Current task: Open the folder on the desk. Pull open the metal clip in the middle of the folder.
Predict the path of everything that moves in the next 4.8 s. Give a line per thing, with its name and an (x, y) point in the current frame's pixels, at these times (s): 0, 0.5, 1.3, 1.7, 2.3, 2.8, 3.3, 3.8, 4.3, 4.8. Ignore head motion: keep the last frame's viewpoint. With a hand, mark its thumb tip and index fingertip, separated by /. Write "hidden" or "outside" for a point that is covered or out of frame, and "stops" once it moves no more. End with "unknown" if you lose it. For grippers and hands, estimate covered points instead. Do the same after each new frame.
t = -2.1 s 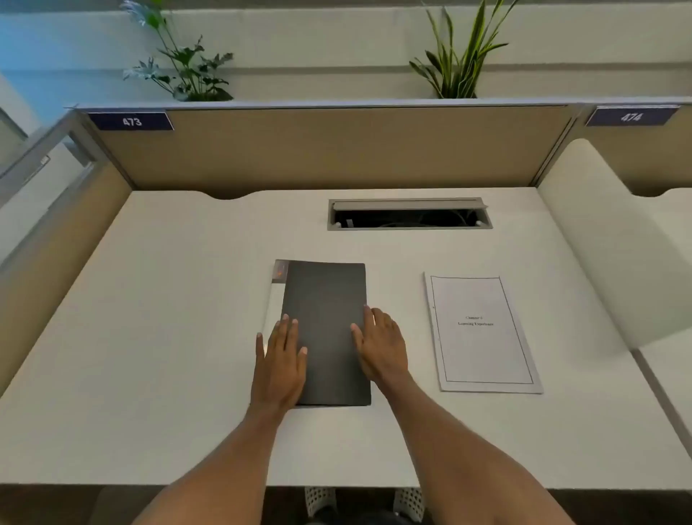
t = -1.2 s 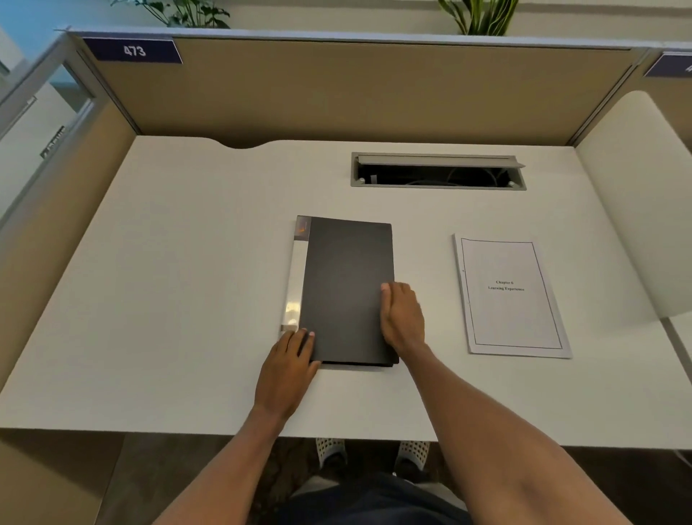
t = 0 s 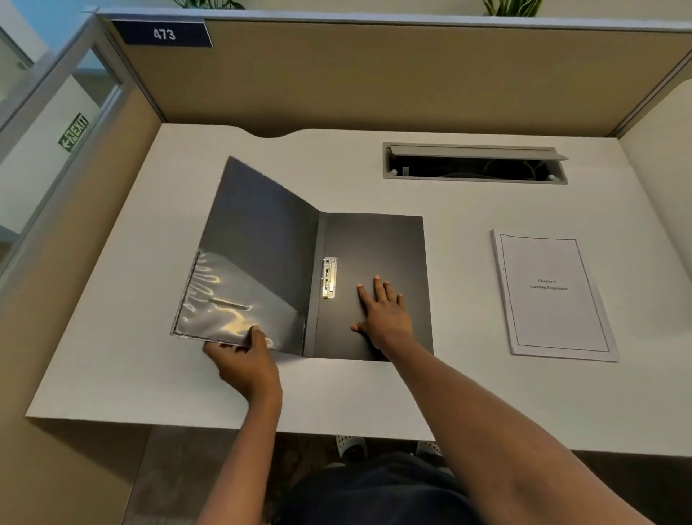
left hand: (256, 327)/(223, 329) (255, 334)/(223, 325) (341, 310)/(297, 274) (329, 300)/(298, 275) (327, 303)/(298, 276) (337, 308)/(299, 276) (340, 309)/(297, 275) (340, 311)/(297, 274) (341, 309)/(299, 274) (336, 299)/(301, 277)
right hand: (353, 323)/(363, 281) (353, 323)/(362, 281) (348, 314)/(361, 282) (322, 287)/(353, 267) (322, 288)/(355, 263) (323, 286)/(354, 262) (319, 269)/(328, 257) (332, 240)/(326, 240) (332, 242)/(328, 242) (351, 244)/(353, 235)

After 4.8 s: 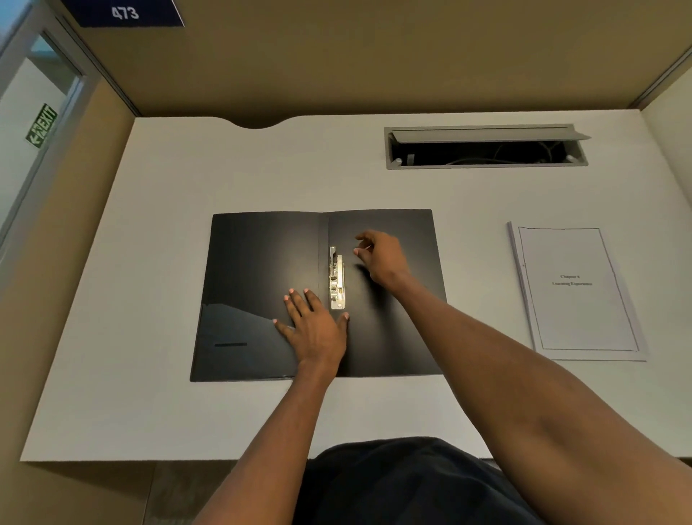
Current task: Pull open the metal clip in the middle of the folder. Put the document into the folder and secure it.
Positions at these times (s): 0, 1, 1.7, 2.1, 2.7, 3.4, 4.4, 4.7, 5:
white printed document: (573, 288) (573, 288) (577, 288) (579, 289) (573, 291) (551, 278) (410, 285) (401, 286) (395, 284)
left hand: (346, 312)/(305, 289) (530, 295)/(504, 273) (562, 298)/(524, 281) (546, 294)/(549, 288) (537, 300)/(529, 293) (498, 290)/(495, 282) (318, 280)/(315, 269) (329, 297)/(316, 271) (334, 300)/(319, 270)
right hand: (358, 251)/(359, 239) (587, 277)/(597, 265) (618, 296)/(629, 292) (611, 303)/(627, 297) (611, 305)/(627, 298) (606, 278)/(623, 293) (458, 293)/(453, 290) (447, 292)/(444, 289) (439, 288)/(434, 286)

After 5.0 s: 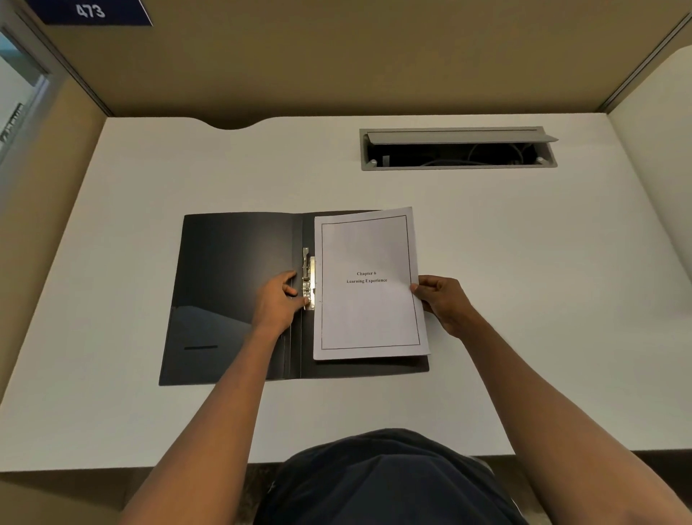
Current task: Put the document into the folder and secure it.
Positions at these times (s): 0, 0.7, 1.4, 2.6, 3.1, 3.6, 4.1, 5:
left hand: (307, 300)/(293, 271) (307, 301)/(294, 271) (307, 301)/(293, 271) (300, 291)/(297, 269) (296, 249)/(300, 245) (312, 216)/(315, 219) (313, 213)/(317, 217) (346, 225)/(351, 222)
right hand: (411, 288)/(407, 285) (409, 285)/(405, 284) (403, 285)/(402, 287) (411, 285)/(410, 283) (411, 284)/(410, 280) (419, 260)/(417, 256) (414, 264)/(415, 258) (367, 364)/(356, 359)

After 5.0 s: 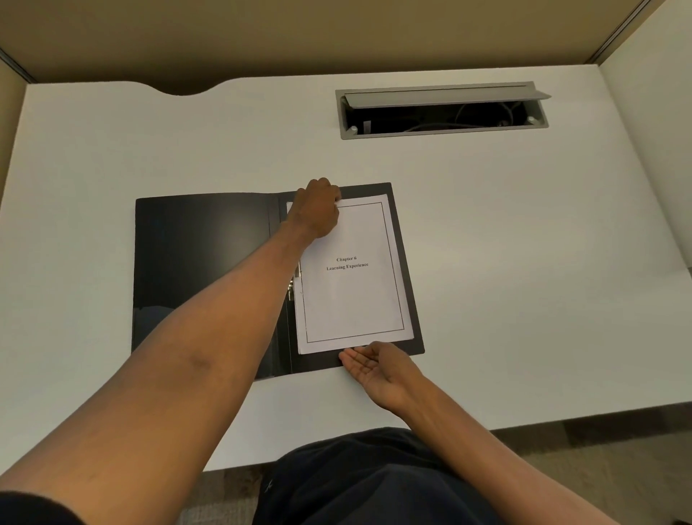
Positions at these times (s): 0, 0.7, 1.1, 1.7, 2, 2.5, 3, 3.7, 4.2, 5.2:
white printed document: (348, 272) (336, 254) (332, 252) (331, 257) (329, 260) (329, 262) (333, 278) (332, 303) stops
metal lever clip: (293, 278) (293, 278) (293, 278) (293, 278) (293, 278) (293, 278) (287, 271) (283, 284) (282, 287) (276, 297)
left hand: (329, 204)/(334, 200) (276, 202)/(280, 196) (284, 209)/(283, 201) (283, 209)/(282, 202) (282, 210)/(283, 204) (280, 207)/(279, 210) (279, 232)/(277, 243) (281, 267)/(279, 268) (285, 288)/(273, 295) (289, 294)/(275, 305)
right hand: (362, 355)/(351, 351) (395, 259)/(399, 254) (383, 263)/(394, 239) (371, 281)/(394, 244) (368, 285)/(389, 248) stops

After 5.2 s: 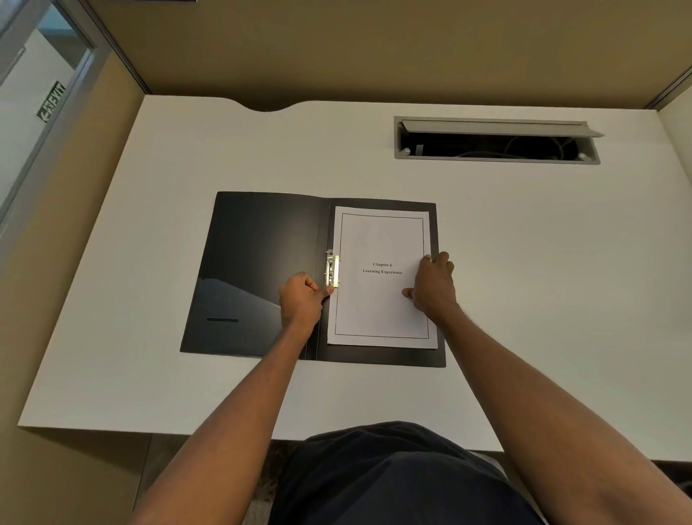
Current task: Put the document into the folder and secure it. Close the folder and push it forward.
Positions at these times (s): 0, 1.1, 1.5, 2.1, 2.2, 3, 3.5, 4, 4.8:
dark gray folder: (320, 277) (320, 277) (318, 278) (333, 287) (339, 289) (412, 285) (404, 291) stops
white printed document: (382, 276) (395, 298) (395, 298) (395, 298) (395, 298) hidden hidden hidden hidden
metal lever clip: (332, 271) (341, 292) (341, 292) (341, 292) (341, 292) hidden hidden hidden hidden
left hand: (331, 287)/(318, 295) (259, 261)/(250, 251) (222, 254)/(198, 251) (207, 224)/(213, 226) (231, 217)/(234, 220) (427, 293)/(425, 257) (431, 313)/(428, 276) (396, 297)/(384, 266) (374, 277)/(356, 266)
right hand: (405, 289)/(430, 260) (354, 315)/(371, 282) (349, 326)/(364, 290) (365, 330)/(380, 298) (367, 322)/(382, 296) (459, 267)/(467, 236) (443, 306)/(466, 279) (429, 318)/(445, 283) (431, 319)/(446, 286)

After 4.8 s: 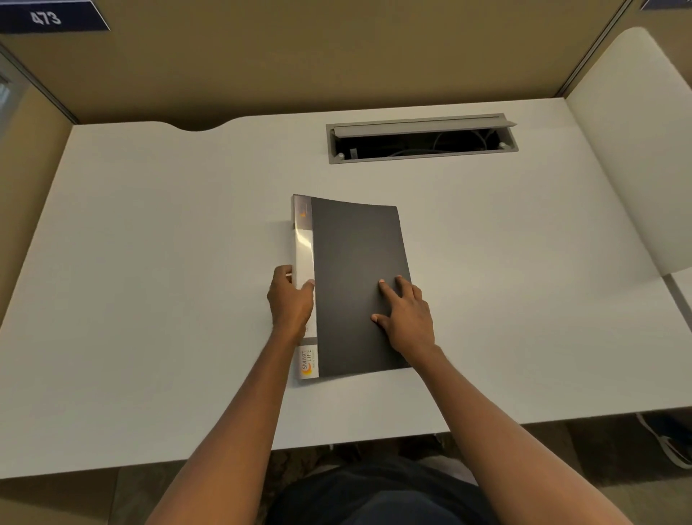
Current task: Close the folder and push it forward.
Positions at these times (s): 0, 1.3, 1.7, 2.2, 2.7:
dark gray folder: (353, 287) (269, 213) (273, 175) (276, 175) (272, 167)
left hand: (313, 279)/(295, 271) (222, 206)/(217, 208) (232, 168)/(224, 171) (235, 169)/(222, 170) (239, 182)/(218, 176)
right hand: (373, 313)/(385, 280) (299, 216)/(316, 200) (299, 178)/(317, 166) (303, 177)/(325, 162) (304, 185)/(318, 171)

